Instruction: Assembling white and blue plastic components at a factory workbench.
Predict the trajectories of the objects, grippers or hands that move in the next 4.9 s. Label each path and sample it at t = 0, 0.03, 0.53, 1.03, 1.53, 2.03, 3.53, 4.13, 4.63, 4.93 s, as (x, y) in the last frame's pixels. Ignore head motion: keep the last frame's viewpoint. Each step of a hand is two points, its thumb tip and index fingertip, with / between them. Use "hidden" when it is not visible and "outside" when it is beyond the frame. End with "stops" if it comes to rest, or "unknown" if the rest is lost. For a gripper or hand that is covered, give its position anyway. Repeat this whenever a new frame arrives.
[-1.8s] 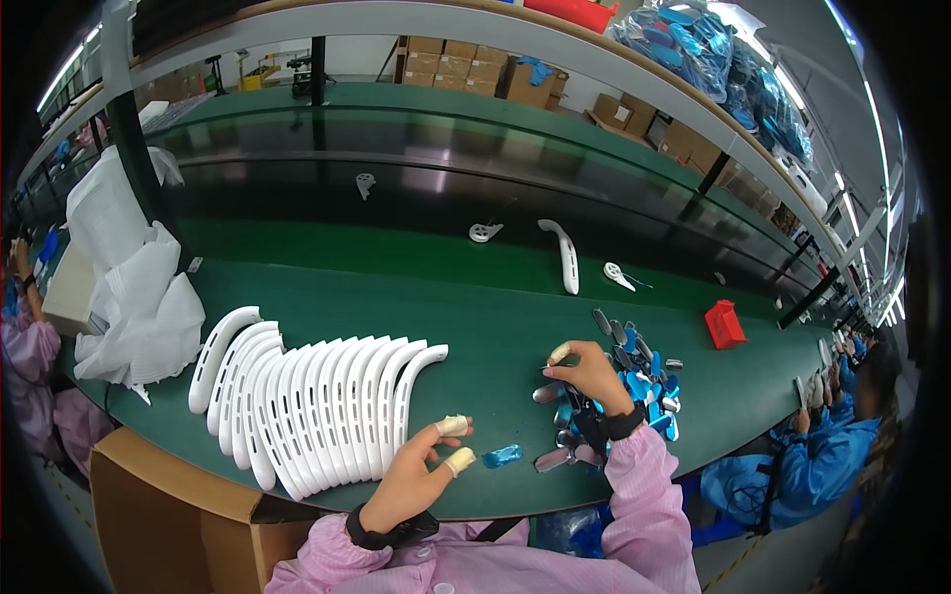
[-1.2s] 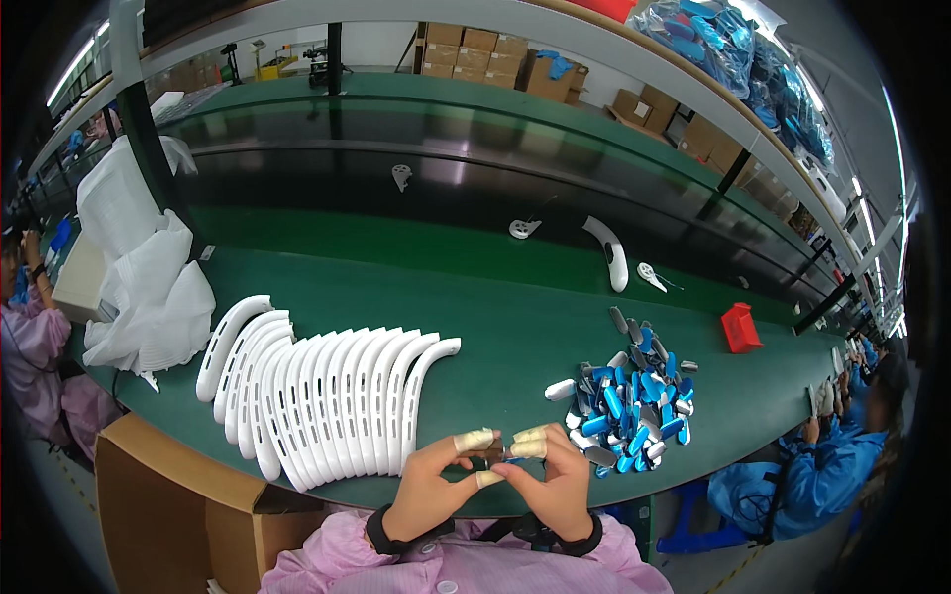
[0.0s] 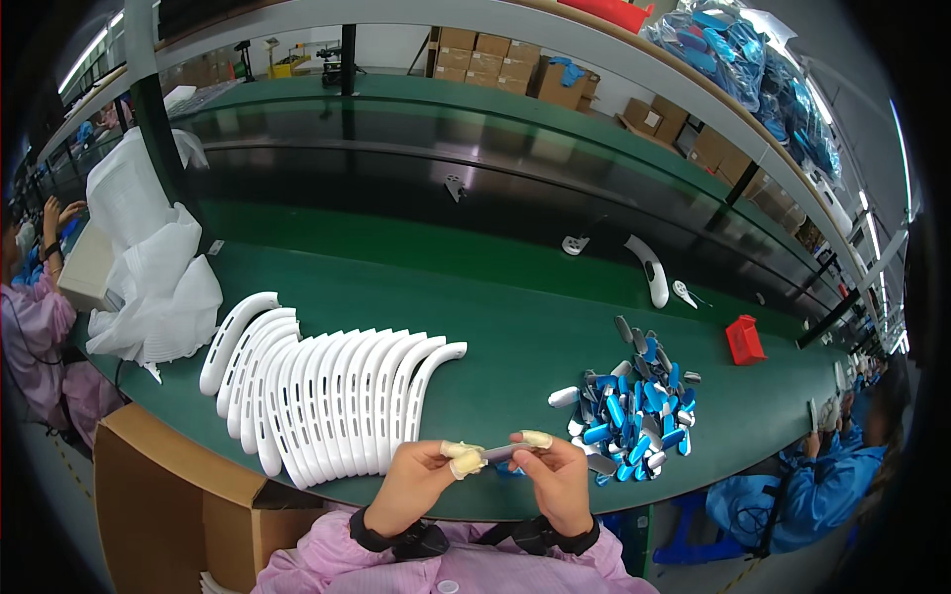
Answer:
white curved plastic housing: (419, 392) (419, 392) (419, 392) (460, 393) (485, 434) (482, 438) (604, 280) stops
grey oval plastic insert: (502, 451) (503, 451) (527, 444) (526, 436) (490, 450) (485, 459) (603, 279) stops
grey oval plastic insert: hidden hidden hidden hidden hidden hidden (505, 441) (492, 455) (492, 458) (478, 448)
left hand: (475, 460)/(476, 456) (475, 459)/(475, 458) (455, 439)/(459, 427) (439, 452)/(455, 397) (462, 491)/(457, 401) (480, 487)/(455, 409) (495, 484)/(492, 432) (485, 490)/(491, 454) (485, 473)/(492, 456) (471, 459)/(477, 444)
right hand: (514, 458)/(511, 437) (516, 456)/(514, 435) (536, 435)/(513, 425) (540, 427)/(530, 406) (494, 451)/(487, 424) (497, 452)/(509, 416) (495, 454)/(512, 450) (488, 471)/(492, 465) (503, 458)/(511, 453) (525, 454)/(534, 454)

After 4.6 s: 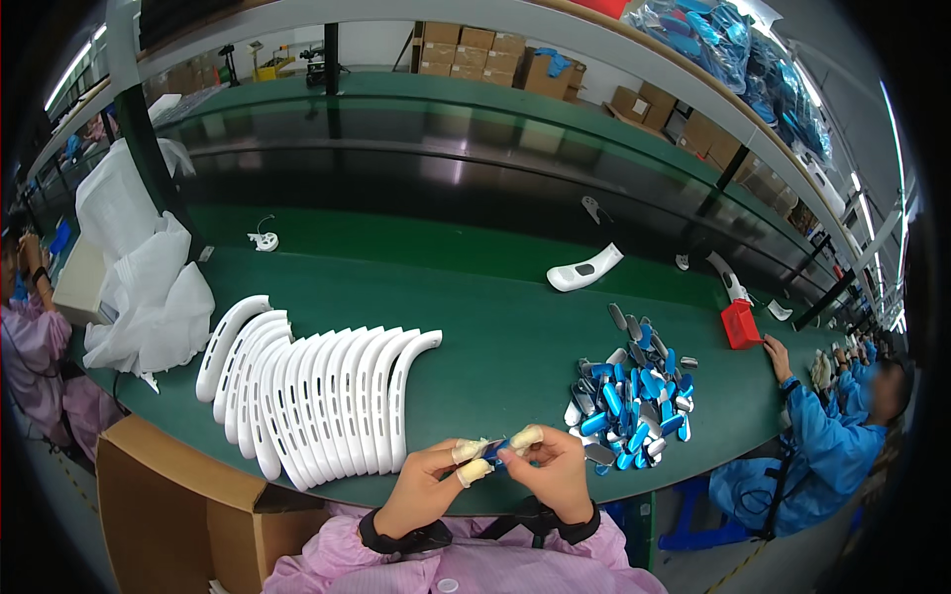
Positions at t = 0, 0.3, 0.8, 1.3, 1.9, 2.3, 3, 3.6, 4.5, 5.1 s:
white curved plastic housing: (397, 392) (397, 392) (397, 392) (397, 392) (406, 375) (428, 385) (432, 392) (452, 397) (434, 402) (434, 402)
grey oval plastic insert: (490, 451) (476, 442) (494, 457) (514, 461) (538, 462) (531, 458) hidden hidden hidden hidden
grey oval plastic insert: hidden hidden hidden hidden hidden hidden hidden hidden (524, 441) (493, 436)
blue protective film: hidden hidden hidden hidden hidden hidden hidden hidden (518, 448) (564, 427)
left hand: (484, 467)/(490, 450) (470, 454)/(475, 439) (488, 476)/(489, 469) (470, 472)/(460, 477) (431, 446)/(417, 391) (430, 446)/(442, 395) (458, 443)/(450, 404) (433, 443)/(456, 401) (501, 476)/(497, 440) (482, 463)/(490, 445)
right hand: (501, 452)/(509, 447) (523, 447)/(532, 447) (504, 454)/(500, 436) (531, 441)/(512, 438) (547, 447)/(547, 410) (542, 449)/(540, 415) outside (599, 403)/(608, 393) (514, 469)/(519, 450) (553, 440)/(561, 439)

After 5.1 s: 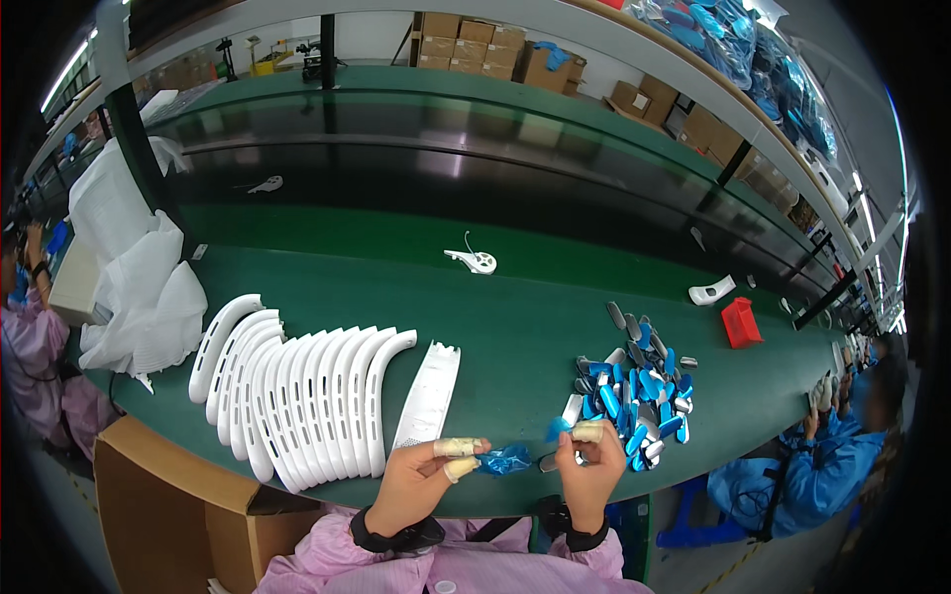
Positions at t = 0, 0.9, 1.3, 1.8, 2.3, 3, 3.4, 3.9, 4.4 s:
white curved plastic housing: (426, 401) (415, 387) (469, 424) (457, 423) (436, 394) (656, 276) stops
grey oval plastic insert: (473, 450) (495, 437) (481, 441) (453, 449) (437, 405) (550, 250) stops
grey oval plastic insert: hidden hidden hidden hidden hidden hidden (496, 429) (482, 451) (469, 444)
left hand: (474, 467)/(482, 448) (431, 440)/(422, 394) (455, 485)/(445, 399) (463, 472)/(452, 417) (435, 437)/(419, 388) (430, 440)/(426, 412) (491, 477)/(489, 431) (472, 473)/(478, 441) (461, 458)/(459, 445)
right hand: (548, 442)/(556, 442) (512, 442)/(517, 417) (500, 436)/(498, 405) (489, 430)/(514, 392) (462, 455)/(455, 420) (583, 415)/(573, 409) (513, 441)/(518, 435) (482, 465)/(490, 459) (508, 466)/(506, 450)

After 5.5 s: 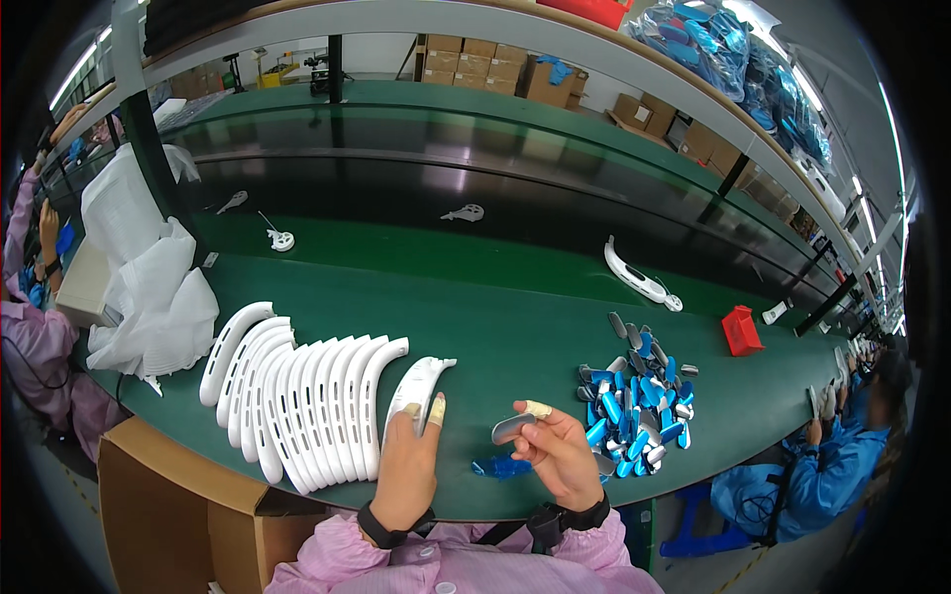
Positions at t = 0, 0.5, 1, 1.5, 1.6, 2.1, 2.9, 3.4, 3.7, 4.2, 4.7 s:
white curved plastic housing: (413, 396) (476, 439) (480, 438) (482, 436) (469, 418) (699, 281) stops
grey oval plastic insert: (513, 428) (484, 454) (483, 458) (483, 458) (471, 432) hidden hidden hidden hidden hidden hidden
grey oval plastic insert: hidden hidden hidden hidden hidden hidden (489, 461) (479, 441) (475, 450) (444, 431) (476, 449)
left hand: (421, 452)/(437, 403) (459, 488)/(445, 398) (468, 488)/(451, 399) (477, 482)/(445, 398) (465, 463)/(429, 388) (425, 438)/(418, 405) (487, 468)/(498, 446) (474, 469)/(474, 444) (475, 477)/(479, 449) (452, 450)/(447, 423) (469, 474)/(470, 462)
right hand: (531, 423)/(516, 406) (500, 449)/(486, 427) (491, 458)/(487, 430) (495, 441)/(493, 408) (480, 452)/(480, 408) (580, 339)/(584, 322) (505, 444)/(503, 436) (474, 458)/(485, 453) (483, 464)/(490, 459) (508, 473)/(510, 461) (507, 446)/(501, 438)

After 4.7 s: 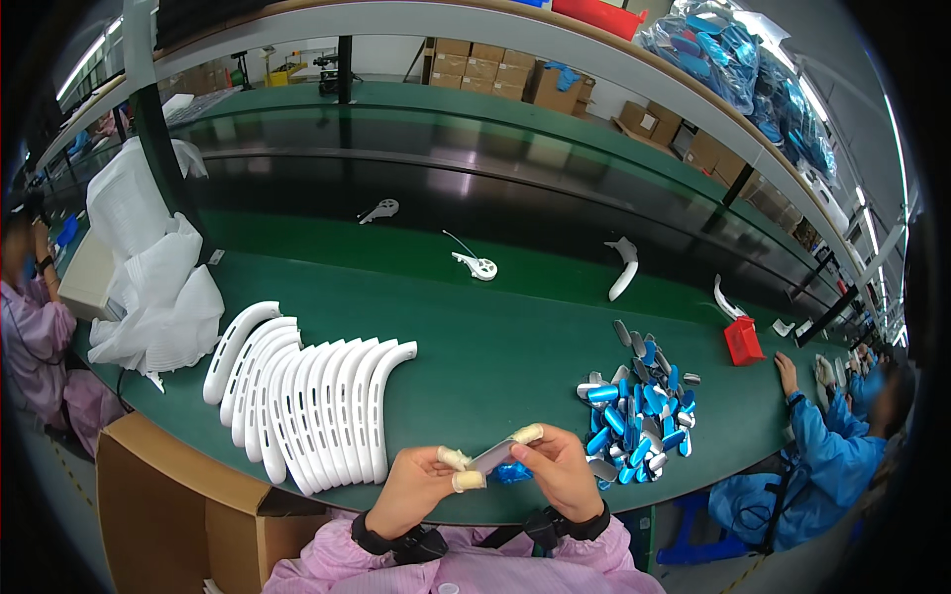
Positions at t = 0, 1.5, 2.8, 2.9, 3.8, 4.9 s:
white curved plastic housing: (376, 404) (483, 430) (562, 296) (585, 255) stops
grey oval plastic insert: (493, 456) (485, 448) (566, 297) (587, 256) stops
bunch of blue and grey oval inserts: (636, 416) (636, 416) (636, 416) (636, 416) (585, 375) (486, 348)
left hand: (474, 478)/(475, 467) (470, 494)/(455, 412) (381, 422)/(358, 379) (313, 409)/(289, 374) (365, 436)/(355, 406) (508, 489)/(503, 439)
right hand: (513, 451)/(507, 443) (494, 450)/(496, 438) (554, 322)/(547, 317) (574, 303)/(590, 288) (571, 417)/(606, 355) (503, 464)/(510, 461)

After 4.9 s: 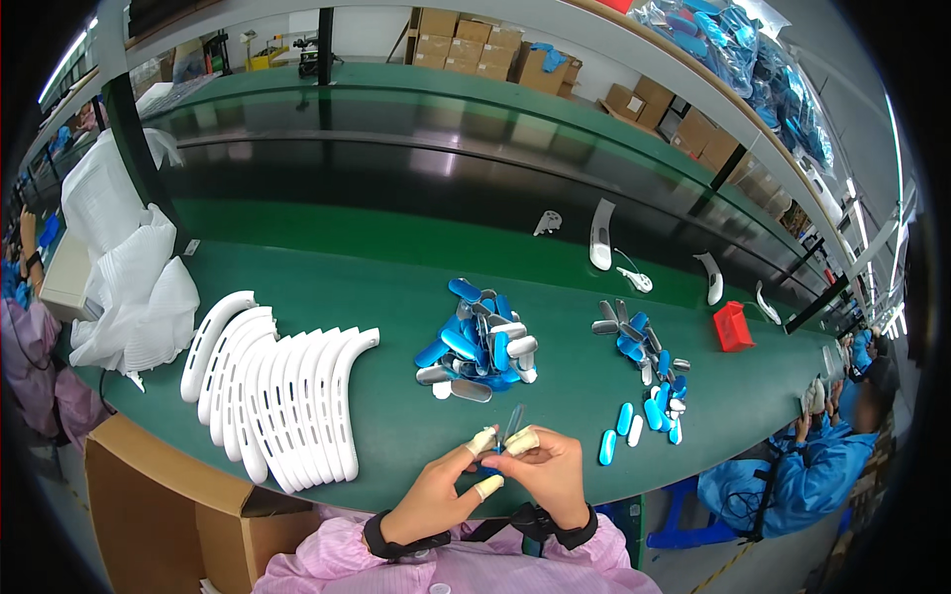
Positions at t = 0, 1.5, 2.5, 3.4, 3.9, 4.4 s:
white curved plastic housing: (342, 398) (342, 398) (342, 398) (438, 436) (448, 440) (455, 441)
grey oval plastic insert: (499, 441) (423, 414) (514, 441) (453, 448) (453, 457) (457, 464)
left hand: (498, 484)/(492, 431) (423, 430)/(424, 414) (453, 463)/(459, 435) (420, 482)/(394, 385) (445, 484)/(432, 405) (453, 488)/(434, 414)
right hand: (492, 458)/(499, 455) (512, 422)/(522, 421) (533, 420)/(513, 419) (473, 445)/(462, 414) (457, 463)/(450, 438) (466, 453)/(468, 403)

